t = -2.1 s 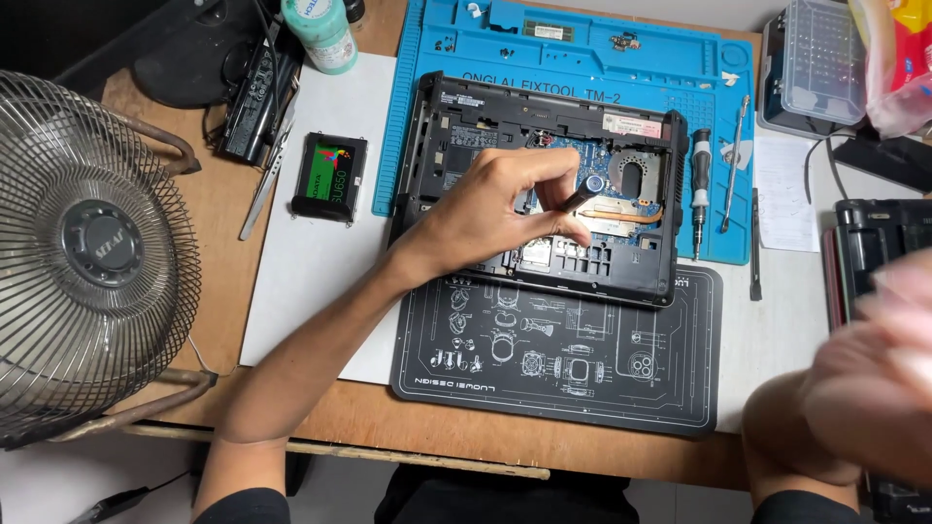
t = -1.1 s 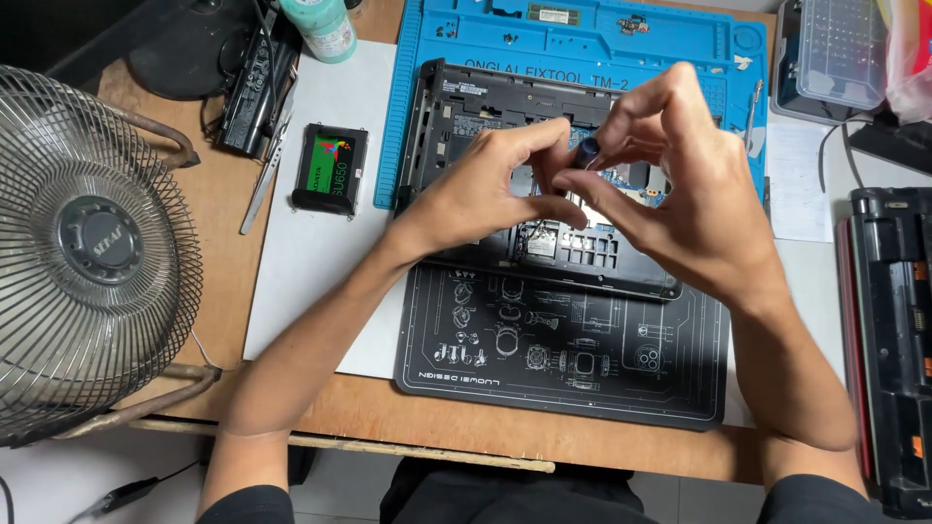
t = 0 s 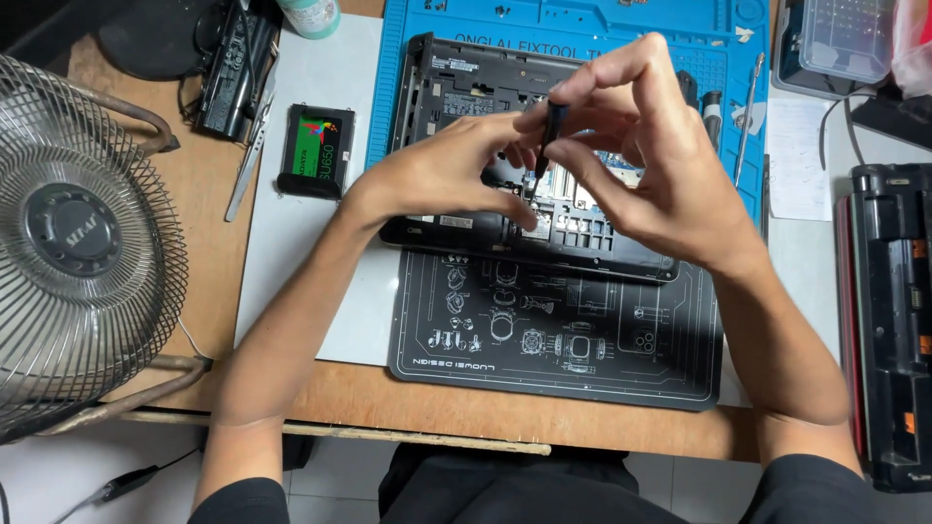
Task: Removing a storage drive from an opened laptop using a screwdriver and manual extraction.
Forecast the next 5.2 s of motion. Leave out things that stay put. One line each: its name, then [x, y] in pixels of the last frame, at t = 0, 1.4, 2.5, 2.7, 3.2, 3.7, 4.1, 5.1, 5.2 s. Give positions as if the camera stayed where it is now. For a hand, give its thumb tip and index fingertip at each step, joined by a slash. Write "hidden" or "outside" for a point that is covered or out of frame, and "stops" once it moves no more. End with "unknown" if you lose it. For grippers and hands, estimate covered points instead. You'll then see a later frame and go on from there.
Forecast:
black precision screwdriver with blue cap: [546, 143] [663, 67] [575, 123] [570, 128] [610, 106] [661, 17] [647, 27] [630, 64] [625, 58]
left hand: [540, 223]/[553, 166] [539, 177]/[532, 181] [543, 118]/[567, 142] [539, 120]/[569, 139] [547, 128]/[571, 133] [535, 117]/[563, 112] [526, 112]/[556, 108] [536, 130]/[559, 122] [537, 132]/[559, 123]
right hand: [544, 155]/[579, 98] [663, 74]/[688, 10] [545, 134]/[582, 126] [543, 140]/[579, 132] [571, 105]/[607, 115] [641, 20]/[653, 31] [594, 18]/[601, 14] [595, 59]/[630, 71] [597, 70]/[628, 76]

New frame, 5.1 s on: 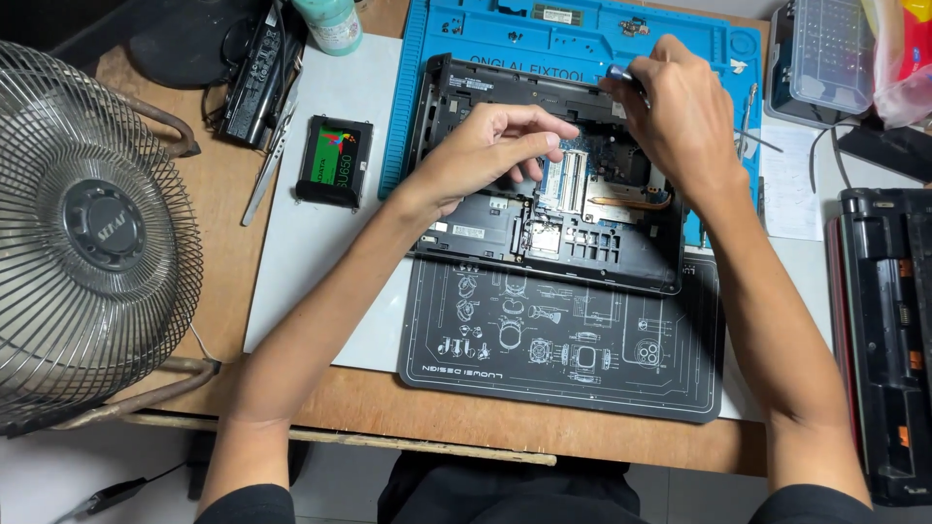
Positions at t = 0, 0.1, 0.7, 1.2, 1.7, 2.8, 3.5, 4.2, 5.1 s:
black precision screwdriver with blue cap: [641, 87] [639, 81] [697, 131] [704, 164] [694, 189] [644, 205] stops
left hand: [557, 143]/[577, 136] [558, 144]/[578, 138] [552, 180]/[565, 175] [524, 230]/[539, 213] [521, 232]/[539, 220] [533, 233]/[542, 232] [525, 235]/[547, 228] stops
right hand: [608, 82]/[641, 94] [612, 91]/[641, 98] [680, 130]/[707, 81] [708, 163]/[800, 161] [694, 191]/[788, 181] [645, 207]/[703, 197] [630, 200]/[711, 191] [637, 204]/[707, 193] [622, 213]/[700, 200]

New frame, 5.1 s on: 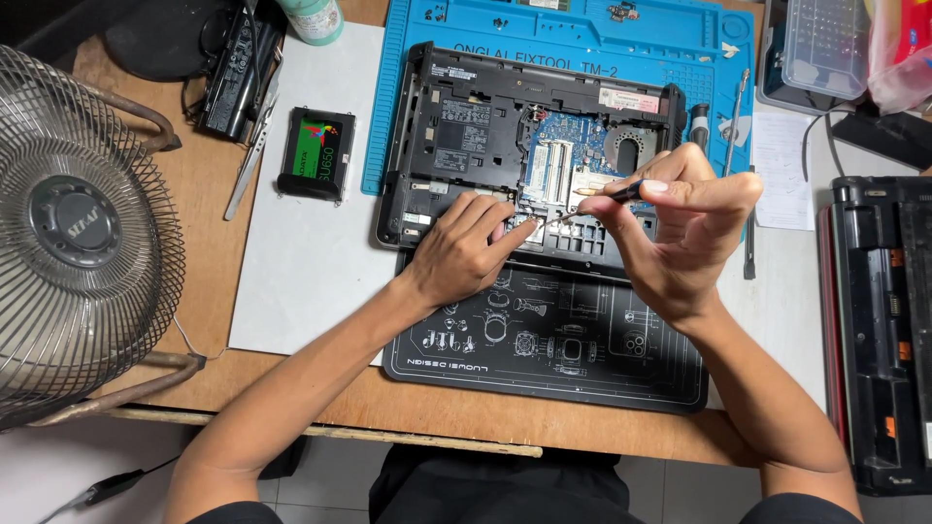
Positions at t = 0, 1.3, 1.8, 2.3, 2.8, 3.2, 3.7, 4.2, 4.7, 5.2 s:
black precision screwdriver with blue cap: [610, 199] [609, 196] [605, 189] [604, 189] [604, 188] [603, 188] [614, 207] [616, 215] [554, 226] [544, 241]
left hand: [498, 223]/[531, 221] [500, 223]/[533, 220] [513, 232]/[536, 221] [514, 246]/[539, 234] [515, 244]/[544, 231] [519, 246]/[529, 236] [532, 245]/[528, 233] [527, 237]/[523, 231] [523, 236]/[516, 230] [515, 227]/[514, 231]
right hand: [593, 205]/[665, 192] [611, 199]/[665, 183] [620, 182]/[674, 165] [621, 191]/[666, 169] [612, 198]/[661, 177] [620, 191]/[662, 164] [633, 209]/[691, 188] [648, 214]/[717, 199] [544, 230]/[533, 208] [538, 238]/[536, 225]

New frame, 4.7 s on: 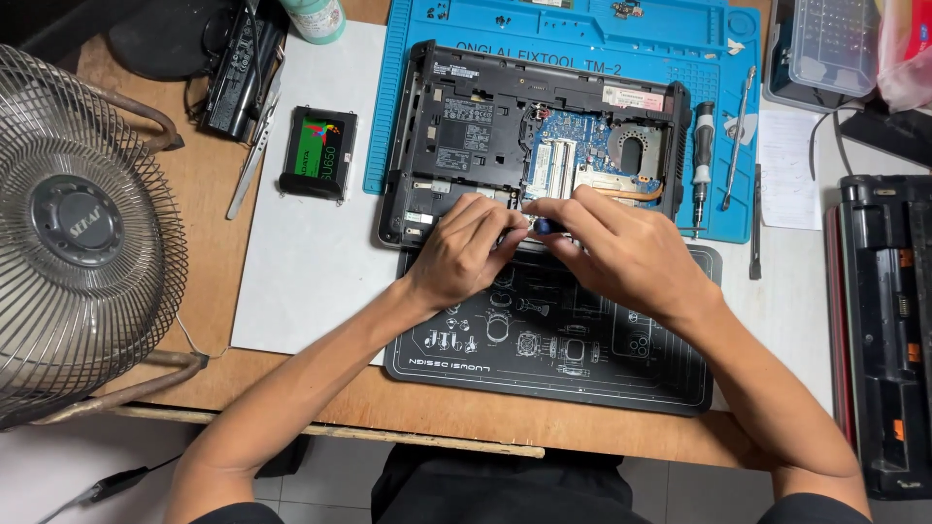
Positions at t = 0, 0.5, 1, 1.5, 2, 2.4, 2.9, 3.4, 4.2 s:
black precision screwdriver with blue cap: [556, 226] [547, 240] [541, 239] [545, 235] [578, 177] [626, 28] [628, 24] [595, 215] [580, 215]
left hand: [526, 235]/[519, 230] [517, 227]/[517, 231] [508, 220]/[513, 226] [512, 226]/[522, 208] [514, 228]/[530, 200] [516, 226]/[518, 219] [516, 228]/[512, 212] [514, 228]/[515, 221] [487, 234]/[513, 230]
right hand: [547, 230]/[536, 207] [541, 237]/[539, 225] [538, 234]/[531, 221] [537, 226]/[534, 211] [567, 183]/[568, 167] [613, 35]/[617, 27] [614, 28]/[617, 14] [579, 222]/[571, 220] [565, 229]/[577, 236]

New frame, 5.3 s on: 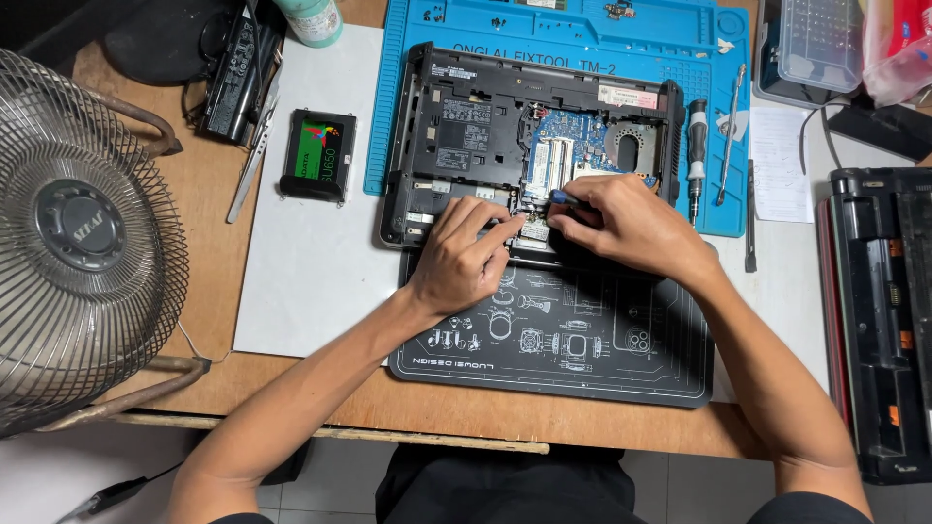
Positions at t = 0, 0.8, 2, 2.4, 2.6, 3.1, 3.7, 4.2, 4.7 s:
black precision screwdriver with blue cap: [578, 204] [576, 205] [664, 82] [649, 66] [640, 61] [637, 52] [632, 53] [627, 50] [612, 44]
left hand: [490, 234]/[524, 224] [529, 251]/[533, 222] [532, 238]/[521, 208] stops
right hand: [559, 220]/[562, 224] [557, 231]/[574, 235] [639, 77]/[617, 48] [618, 63]/[594, 34] [612, 62]/[586, 32] [605, 51]/[578, 21] [591, 51]/[571, 26] [580, 43]/[565, 21] [571, 41]/[554, 15]

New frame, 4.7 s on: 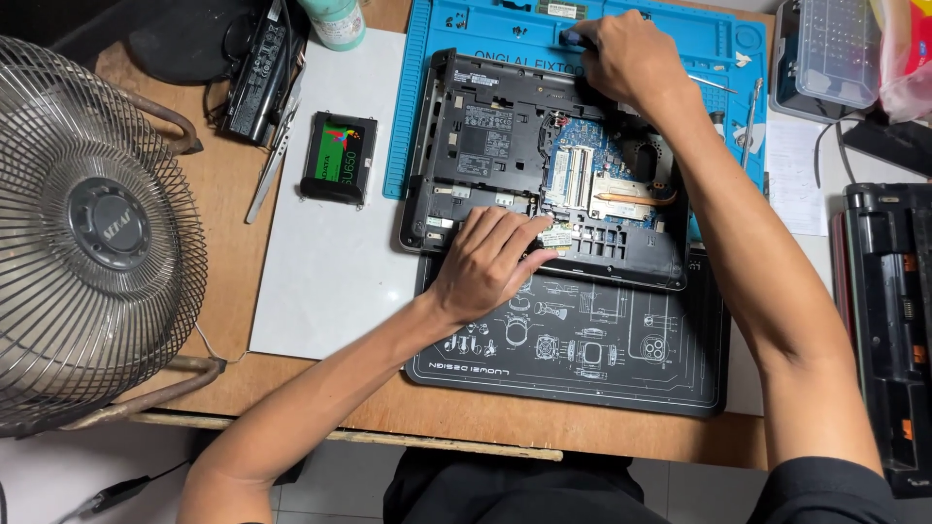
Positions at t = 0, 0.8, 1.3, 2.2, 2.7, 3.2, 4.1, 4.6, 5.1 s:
black precision screwdriver with blue cap: [633, 55] [615, 136] [573, 208] [574, 212] [574, 211] [578, 208] [638, 37] [625, 35] [624, 31]
small wireless card with white label: [555, 236] [534, 209] [531, 211] [536, 212] [534, 211] [539, 209] [601, 43] [592, 42] [593, 42]
left hand: [557, 252]/[545, 219] [538, 223]/[521, 196] [533, 225]/[524, 193] [538, 228]/[527, 192] [537, 228]/[527, 197] [540, 231]/[528, 189] [544, 235]/[528, 188] stops
right hand: [593, 51]/[576, 25] [574, 147]/[587, 139] [555, 227]/[550, 200] [561, 225]/[561, 201] [560, 226]/[559, 198] [563, 222]/[567, 195] [617, 58]/[626, 35] [604, 46]/[616, 26] [602, 47]/[615, 26]

